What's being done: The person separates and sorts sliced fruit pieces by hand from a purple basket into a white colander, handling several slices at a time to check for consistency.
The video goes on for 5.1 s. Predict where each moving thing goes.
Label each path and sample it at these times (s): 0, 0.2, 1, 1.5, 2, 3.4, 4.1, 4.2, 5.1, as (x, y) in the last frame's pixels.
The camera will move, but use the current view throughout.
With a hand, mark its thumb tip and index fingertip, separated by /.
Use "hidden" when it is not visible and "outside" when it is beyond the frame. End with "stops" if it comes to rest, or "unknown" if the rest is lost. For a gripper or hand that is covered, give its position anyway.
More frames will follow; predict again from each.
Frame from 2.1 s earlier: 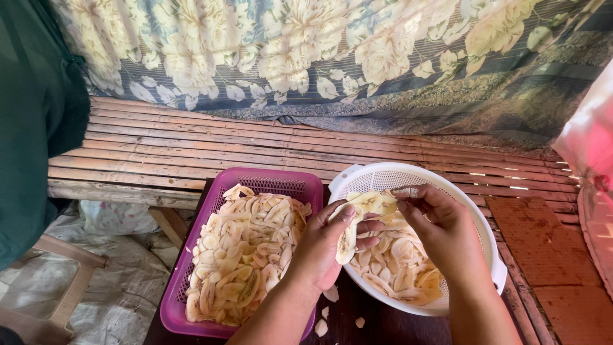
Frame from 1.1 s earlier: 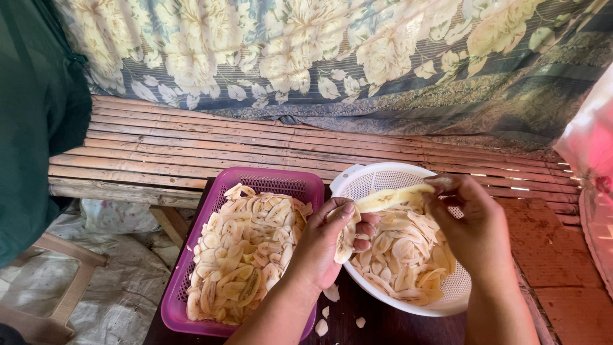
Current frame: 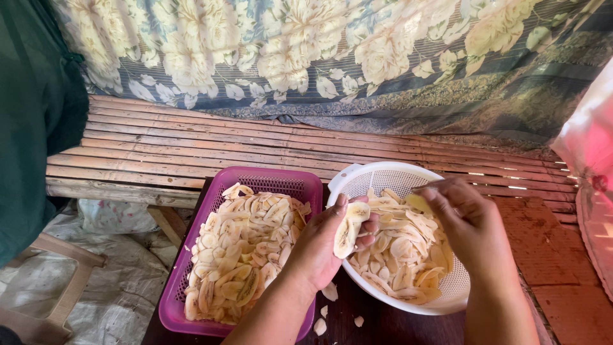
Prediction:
bunch of banana slices: (351, 228) (355, 228) (364, 221) (365, 226) (362, 225) (354, 221) (355, 223) (352, 221) (344, 214)
left hand: (341, 199)/(366, 199) (354, 229)/(364, 197) (371, 231)/(370, 200) (374, 242)/(372, 197) (370, 226)/(373, 195) (342, 204)/(353, 189) (342, 207)/(353, 185) (340, 205)/(351, 184) (334, 199)/(339, 176)
right hand: (431, 197)/(419, 196) (418, 196)/(415, 187) (434, 204)/(431, 195) (383, 225)/(382, 216) (413, 207)/(404, 199) (432, 204)/(423, 200) (377, 225)/(378, 211) (383, 225)/(382, 219) (367, 276)/(363, 268)

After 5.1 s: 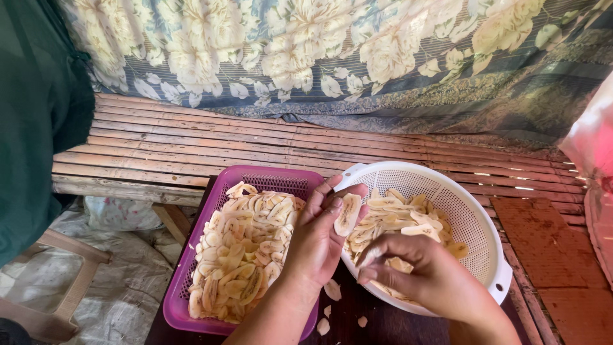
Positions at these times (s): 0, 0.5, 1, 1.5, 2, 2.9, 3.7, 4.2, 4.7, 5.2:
bunch of banana slices: (348, 215) (373, 220) (419, 213) hidden hidden hidden hidden hidden hidden hidden
small bunch of banana slices: (241, 190) (241, 190) hidden hidden hidden (343, 202) (357, 210) (346, 204) (359, 212) (361, 209)
left hand: (337, 199)/(343, 177) (353, 206)/(359, 180) (255, 184)/(257, 183) (279, 189)/(263, 189) (241, 188)/(238, 183) (342, 214)/(344, 216) (359, 227)/(359, 210) (353, 215)/(349, 201) (361, 221)/(362, 211) (364, 219)/(362, 212)
right hand: (371, 278)/(367, 270) (389, 227)/(390, 219) (429, 201)/(443, 196) (435, 198)/(439, 186) (430, 201)/(433, 189) (380, 219)/(375, 200) (366, 229)/(376, 215) (395, 221)/(388, 209) (385, 220)/(381, 213) (390, 223)/(386, 216)

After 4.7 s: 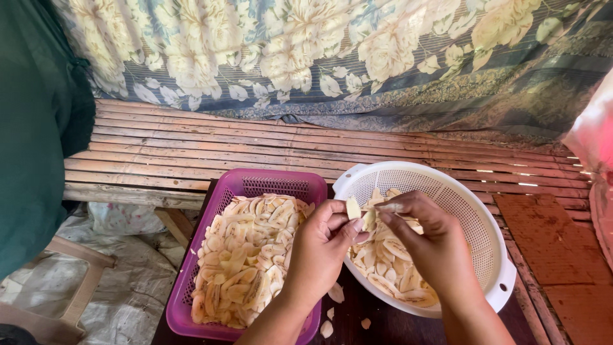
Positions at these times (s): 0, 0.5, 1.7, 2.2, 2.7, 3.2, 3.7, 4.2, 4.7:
handful of banana slices: hidden hidden hidden hidden hidden hidden hidden (264, 188) (314, 189)
left hand: (360, 222)/(360, 213) (362, 220)/(361, 214) (273, 184)/(256, 189) (279, 184)/(260, 189) (283, 192)/(267, 192) (268, 218)/(271, 202) (271, 222)/(273, 208) (267, 200)/(269, 186) (321, 198)/(327, 186)
right hand: (384, 221)/(379, 214) (388, 224)/(385, 217) (402, 207)/(395, 203) (399, 206)/(393, 202) (397, 207)/(392, 203) (395, 208)/(389, 204) (393, 209)/(386, 205) (393, 210)/(386, 204) (384, 214)/(379, 200)

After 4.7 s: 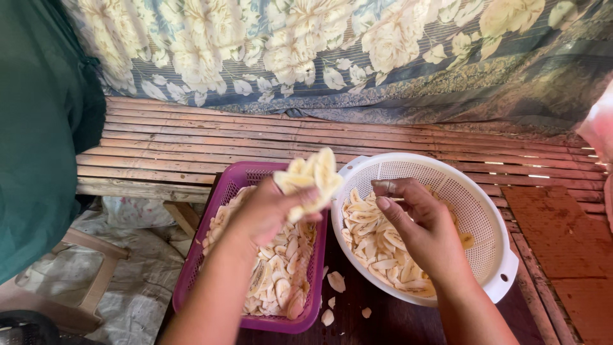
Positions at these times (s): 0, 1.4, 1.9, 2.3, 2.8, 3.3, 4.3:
handful of banana slices: (310, 182) (333, 204) (336, 203) (344, 207) (337, 205) (342, 208) (342, 209)
left hand: (317, 190)/(324, 179) (347, 207)/(351, 200) (348, 207)/(352, 201) (349, 209)/(353, 201) (352, 213)/(349, 197) (360, 220)/(357, 204) (339, 206)/(352, 199)
right hand: (381, 205)/(376, 191) (413, 193)/(405, 187) (368, 227)/(364, 210) (385, 214)/(381, 210) (398, 210)/(389, 197) (400, 211)/(393, 195) (427, 183)/(416, 191)

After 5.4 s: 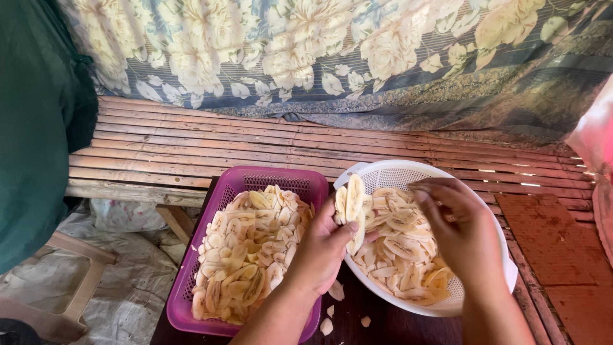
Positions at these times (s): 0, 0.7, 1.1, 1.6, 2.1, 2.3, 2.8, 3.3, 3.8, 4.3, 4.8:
handful of banana slices: (351, 209) (359, 213) (351, 206) (351, 202) (369, 221) (367, 221) (364, 210) (364, 209) (364, 214) (370, 224) (362, 222)
left hand: (358, 221)/(359, 189) (362, 229)/(368, 196) (340, 212)/(349, 197) (341, 209)/(351, 194) (355, 214)/(375, 207) (349, 212)/(371, 203) (354, 220)/(366, 196) (362, 224)/(366, 199) (358, 222)/(365, 201) (371, 234)/(374, 218) (366, 227)/(365, 211)
right hand: (421, 201)/(414, 195) (410, 207)/(409, 194) (373, 245)/(361, 219) (379, 225)/(374, 215) (377, 222)/(379, 199) (378, 221)/(376, 210) (394, 211)/(392, 198) (384, 216)/(387, 211) (431, 187)/(433, 172) (393, 209)/(390, 204) (431, 184)/(439, 171)

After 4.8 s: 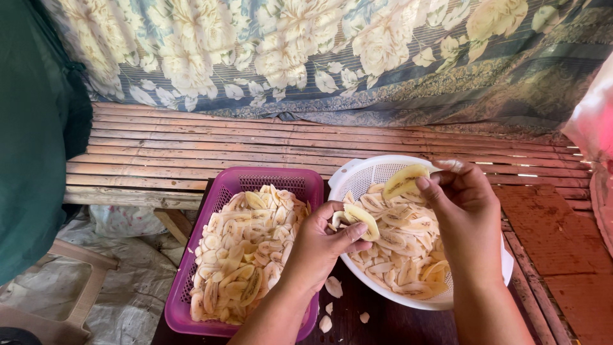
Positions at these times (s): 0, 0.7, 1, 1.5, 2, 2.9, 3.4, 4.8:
left hand: (361, 225)/(360, 209) (344, 209)/(351, 204) (353, 216)/(358, 213) (343, 212)/(348, 197) (274, 196)/(265, 182) (263, 231)/(269, 203) (255, 233)/(267, 201) (250, 203)/(266, 193)
right hand: (423, 180)/(431, 167) (401, 195)/(405, 178) (382, 213)/(378, 199) (374, 222)/(372, 214) (404, 198)/(403, 189) (403, 199)/(403, 188) (405, 198)/(403, 184) (357, 231)/(354, 220)

